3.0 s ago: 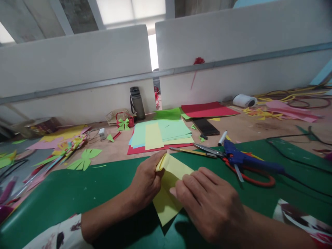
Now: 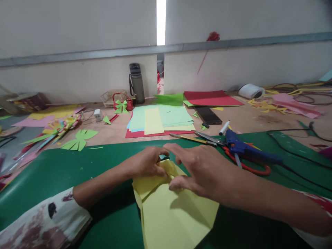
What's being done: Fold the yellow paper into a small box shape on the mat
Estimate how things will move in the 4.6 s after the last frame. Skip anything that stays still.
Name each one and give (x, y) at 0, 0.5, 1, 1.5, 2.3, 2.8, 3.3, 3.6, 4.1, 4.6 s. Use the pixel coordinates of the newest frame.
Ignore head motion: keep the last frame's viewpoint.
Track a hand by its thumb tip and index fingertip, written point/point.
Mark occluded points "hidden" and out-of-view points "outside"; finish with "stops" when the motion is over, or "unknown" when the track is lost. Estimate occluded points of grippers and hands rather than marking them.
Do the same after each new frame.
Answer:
creased yellow paper sheet: (171, 207) (172, 200) (177, 205) (175, 197) (167, 201) (169, 200) (165, 206) (161, 207) (163, 208) (172, 207)
left hand: (168, 173)/(172, 161) (150, 184)/(164, 160) (145, 183)/(163, 164) (153, 154)/(141, 162) (164, 187)/(168, 187) (163, 172)/(165, 179) (164, 172)/(167, 179) (161, 175)/(160, 186) (164, 172)/(163, 180) (165, 170)/(166, 171)
right hand: (174, 178)/(167, 153) (177, 162)/(176, 169) (183, 167)/(181, 171) (182, 168)/(172, 159) (178, 171)/(190, 174) (184, 170)/(180, 172) (185, 178)/(178, 180) (188, 184)/(179, 186) (189, 187)/(183, 191) (166, 157)/(178, 173)

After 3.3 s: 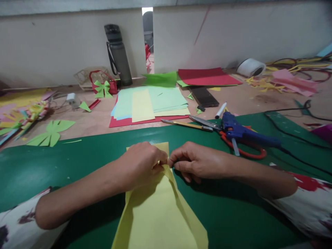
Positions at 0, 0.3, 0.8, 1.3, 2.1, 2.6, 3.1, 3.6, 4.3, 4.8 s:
creased yellow paper sheet: (156, 204) (151, 206) (153, 207) (164, 205) (173, 205) (168, 209) (160, 207) (156, 205) stops
left hand: (154, 166)/(158, 173) (150, 169)/(150, 180) (154, 165)/(154, 173) (156, 163)/(157, 163) unknown
right hand: (178, 170)/(170, 173) (181, 177)/(171, 179) (182, 180)/(176, 185) (155, 150)/(171, 165) (168, 164)/(168, 166) (175, 176)/(171, 166) (171, 166)/(170, 168) (160, 165)/(167, 164) (154, 163)/(164, 160) (151, 163)/(166, 160)

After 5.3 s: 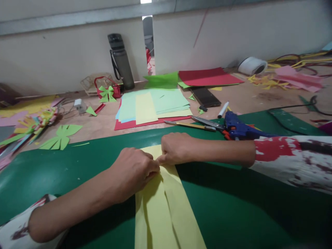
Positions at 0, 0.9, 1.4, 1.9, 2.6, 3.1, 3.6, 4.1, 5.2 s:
creased yellow paper sheet: (161, 202) (160, 201) (164, 202) (163, 201) (161, 201) (166, 203) (165, 198) (168, 199) (164, 196)
left hand: (151, 168)/(152, 177) (149, 167)/(146, 168) (151, 163)/(154, 165) (156, 163)/(153, 166) (157, 162)/(153, 164) (155, 162)/(153, 164) (150, 157)/(150, 162) (152, 152)/(149, 157) (153, 169)/(175, 175)
right hand: (159, 164)/(169, 159) (160, 165)/(167, 156) (160, 162)/(167, 156) (161, 163)/(170, 160) (162, 160)/(174, 163) (166, 175)/(169, 167) (160, 172)/(166, 163) (155, 166)/(167, 161) (159, 163)/(171, 162)

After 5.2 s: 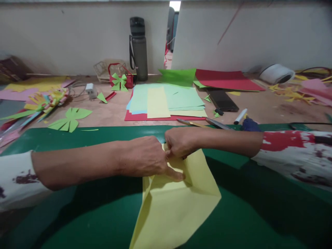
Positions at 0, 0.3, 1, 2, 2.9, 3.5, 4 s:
creased yellow paper sheet: (172, 195) (175, 195) (177, 196) (173, 195) (168, 199) (166, 204) (168, 202)
left hand: (163, 166)/(185, 175) (165, 163)/(189, 178) (172, 174)/(185, 178) (140, 179)/(148, 180) (143, 180)/(137, 176) (147, 182)/(137, 175) (146, 169)/(139, 170)
right hand: (169, 161)/(181, 161) (175, 159)/(181, 162) (172, 159)/(181, 159) (169, 160)/(156, 156) (160, 158)/(157, 161) (168, 176)/(164, 187) (167, 170)/(170, 181)

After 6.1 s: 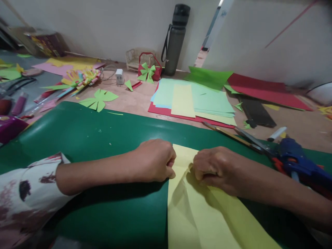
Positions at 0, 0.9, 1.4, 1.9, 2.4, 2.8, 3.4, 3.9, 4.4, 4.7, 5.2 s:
creased yellow paper sheet: (202, 204) (198, 208) (195, 216) (196, 216) (193, 211) (194, 211) (197, 208) (196, 208) (195, 207) (194, 207) (197, 210)
left hand: (172, 174)/(165, 173) (171, 174)/(165, 173) (169, 172)/(168, 175) (176, 173)/(171, 168) (172, 176)/(167, 167) (179, 172)/(170, 170) (188, 169)/(175, 162) (192, 168)/(176, 161) (192, 166)/(176, 159) (190, 163)/(175, 160) (189, 159)/(181, 161)
right hand: (200, 174)/(208, 182) (188, 168)/(188, 176) (188, 169)/(183, 170) (190, 167)/(186, 166) (201, 161)/(193, 163) (205, 159)/(196, 163) (208, 163)/(198, 165) (207, 164)/(198, 166) (197, 173)/(198, 162) (197, 167)/(197, 162) (197, 166)/(196, 161)

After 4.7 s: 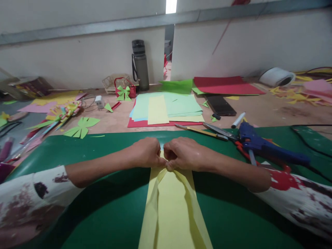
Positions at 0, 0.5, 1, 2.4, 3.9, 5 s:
creased yellow paper sheet: (172, 203) (174, 204) (173, 203) (174, 203) (183, 206) (166, 190)
right hand: (170, 166)/(171, 162) (171, 165)/(171, 161) (174, 162)/(171, 161) (165, 162)/(170, 159) (163, 173)/(155, 142) (175, 141)/(175, 144)

